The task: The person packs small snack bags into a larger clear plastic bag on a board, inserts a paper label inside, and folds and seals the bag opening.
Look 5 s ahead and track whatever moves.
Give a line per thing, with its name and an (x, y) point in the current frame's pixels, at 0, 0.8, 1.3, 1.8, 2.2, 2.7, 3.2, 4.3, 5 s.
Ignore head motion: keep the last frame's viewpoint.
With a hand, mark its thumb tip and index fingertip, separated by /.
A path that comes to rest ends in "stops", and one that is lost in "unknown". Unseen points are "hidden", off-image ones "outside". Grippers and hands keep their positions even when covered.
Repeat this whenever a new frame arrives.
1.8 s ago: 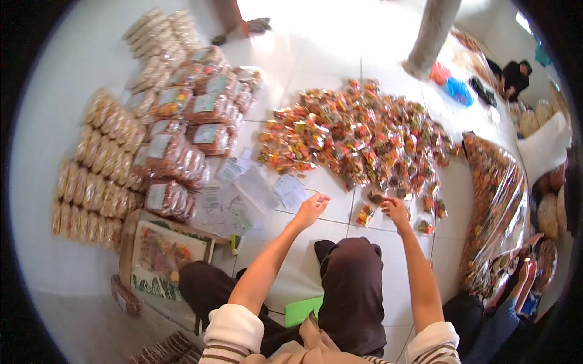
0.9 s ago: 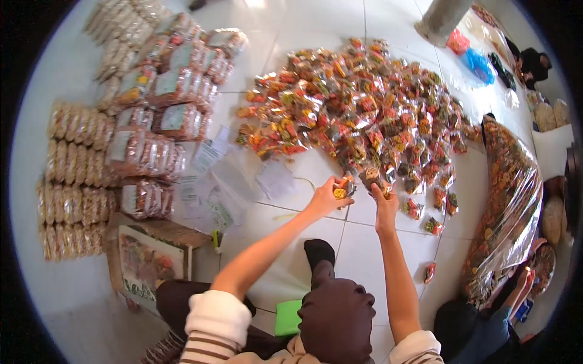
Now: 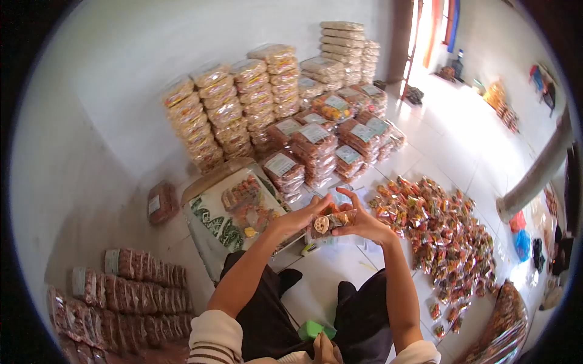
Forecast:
small yellow snack bag: (319, 233) (253, 209) (258, 210) (282, 204) (306, 252) (283, 253) (275, 235) hidden hidden
small brown snack bag: (334, 221) (258, 196) (258, 196) (275, 192) (302, 249) (280, 248) (271, 229) hidden hidden
left hand: (325, 194)/(333, 210) (246, 186)/(242, 181) (254, 187)/(249, 187) (236, 194)/(243, 192) (273, 249)/(263, 232) (268, 235)/(264, 223) (251, 237)/(235, 233) (244, 228)/(234, 220) (246, 209)/(251, 217)
right hand: (334, 233)/(335, 196) (252, 218)/(261, 190) (257, 218)/(262, 188) (273, 207)/(287, 188) (306, 250)/(309, 251) (277, 255)/(285, 248) (266, 236)/(271, 231) (257, 225)/(269, 215) (257, 225)/(266, 207)

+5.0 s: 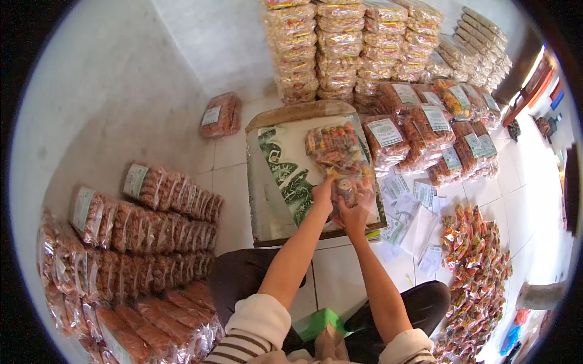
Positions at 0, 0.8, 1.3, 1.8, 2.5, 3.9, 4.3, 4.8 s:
large clear plastic bag of snack packets: (340, 161) (341, 157) (335, 156) (329, 156) (330, 154) (332, 157) (333, 158) (335, 160)
left hand: (333, 171)/(332, 182) (333, 166)/(330, 175) (333, 177)/(319, 178) (319, 181)/(313, 178) (314, 144)/(321, 135) (334, 162)/(329, 141) stops
right hand: (340, 199)/(360, 183) (347, 186)/(365, 173) (338, 192)/(349, 175) (334, 190)/(343, 170) (326, 185)/(336, 155) (326, 184)/(336, 168) (332, 194)/(340, 182) (332, 221)/(336, 200)

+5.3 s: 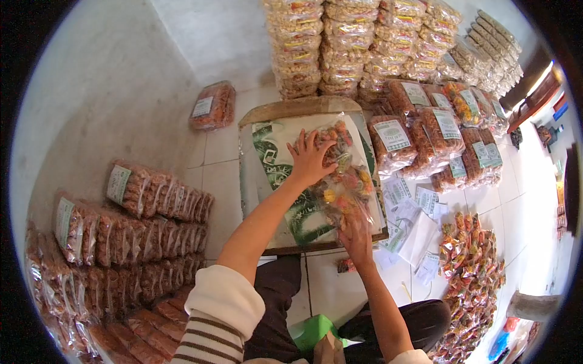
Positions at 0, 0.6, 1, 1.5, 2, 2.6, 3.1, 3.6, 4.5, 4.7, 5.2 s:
right hand: (345, 229)/(348, 211) (347, 223)/(360, 204) (348, 222)/(364, 205) (344, 201)/(357, 191) (345, 196)/(356, 186) (344, 197)/(357, 185) (346, 193)/(368, 176) (344, 197)/(365, 190) (328, 204)/(337, 198) (338, 210)/(341, 205) (371, 272)/(369, 269)

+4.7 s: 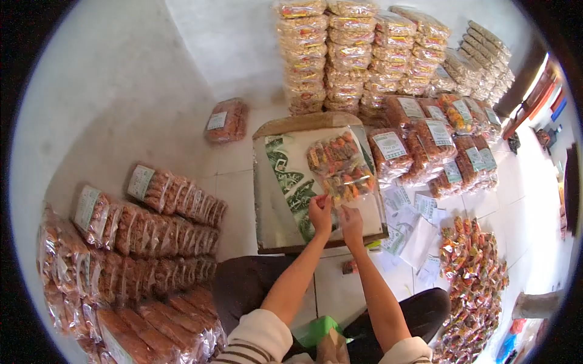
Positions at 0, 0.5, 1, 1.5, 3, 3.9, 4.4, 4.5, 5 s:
large clear plastic bag of snack packets: (341, 169) (341, 171) (341, 171) (341, 171) (339, 180) (334, 183) (332, 185) (332, 183) (323, 187)
small red snack bag: (350, 267) (350, 267) (358, 267) (377, 265) (349, 229) (346, 213) hidden hidden hidden
left hand: (328, 194)/(324, 196) (349, 272)/(345, 269) (350, 261)/(344, 256) (377, 259)/(373, 255) (320, 193)/(313, 194) (338, 203)/(313, 208) (339, 206)/(318, 208) (336, 206)/(314, 206) (316, 205)/(310, 209)
right hand: (342, 211)/(344, 207) (374, 272)/(372, 270) (363, 270)/(368, 263) (379, 264)/(384, 257) (344, 230)/(354, 224) (343, 224)/(346, 212) (349, 214)/(354, 206) (347, 212)/(351, 204) (341, 228)/(345, 215)

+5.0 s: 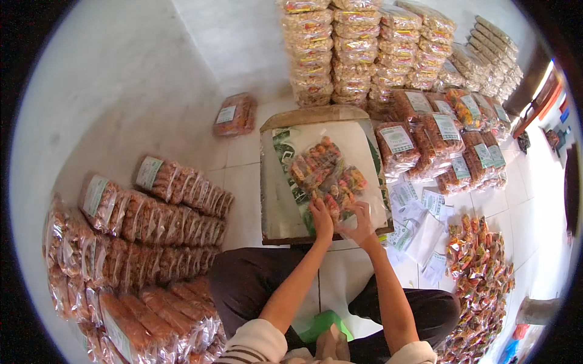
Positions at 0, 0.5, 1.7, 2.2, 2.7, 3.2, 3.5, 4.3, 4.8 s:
left hand: (321, 197)/(315, 201) (325, 220)/(326, 223) (347, 179)/(347, 162) (355, 184)/(361, 168) (368, 198)/(371, 187) (367, 201)/(368, 192) (359, 183)/(362, 173) (344, 167)/(342, 152) (347, 178)/(343, 155)
right hand: (345, 220)/(348, 207) (330, 214)/(333, 212) (344, 222)/(348, 208) (350, 220)/(373, 206) (352, 209)/(367, 192) (353, 218)/(360, 198) (355, 222)/(368, 203) (347, 218)/(365, 197) (346, 210)/(363, 198)

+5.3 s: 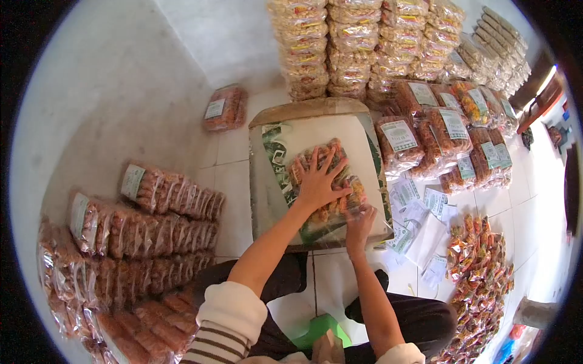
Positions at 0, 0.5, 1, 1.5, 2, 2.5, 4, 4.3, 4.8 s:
large clear plastic bag of snack packets: (327, 183) (325, 183) (324, 182) (326, 180) (329, 182) (328, 186) (329, 171) stops
left hand: (351, 190)/(348, 160) (316, 227)/(317, 229) (298, 212)/(297, 211) (302, 197)/(295, 181) (316, 200)/(299, 184) (342, 195)/(344, 176) (450, 247)/(452, 233) (490, 313)/(491, 307) (441, 294)/(444, 290)
right hand: (346, 211)/(360, 205) (329, 227)/(332, 224) (318, 225)/(319, 221) (308, 221)/(315, 216) (311, 228)/(313, 220) (339, 224)/(345, 219) (441, 267)/(444, 259) (492, 332)/(493, 326) (443, 318)/(442, 315)

